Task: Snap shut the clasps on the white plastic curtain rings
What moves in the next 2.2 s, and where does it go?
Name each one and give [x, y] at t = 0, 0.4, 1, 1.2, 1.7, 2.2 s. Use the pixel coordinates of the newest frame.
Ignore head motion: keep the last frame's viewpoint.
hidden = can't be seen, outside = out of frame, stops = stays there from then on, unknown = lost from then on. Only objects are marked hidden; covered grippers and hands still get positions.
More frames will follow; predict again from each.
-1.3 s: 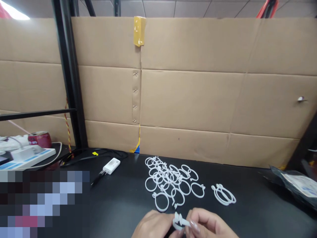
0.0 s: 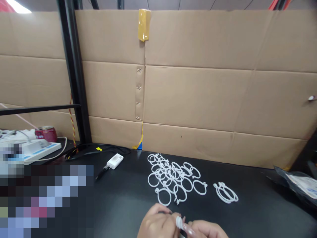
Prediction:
white plastic curtain ring: [180, 225] [187, 210] [195, 191] [218, 184] [229, 197] [243, 212]
white plastic curtain ring: [200, 187] [200, 187] [200, 187] [200, 187] [200, 187] [197, 193]

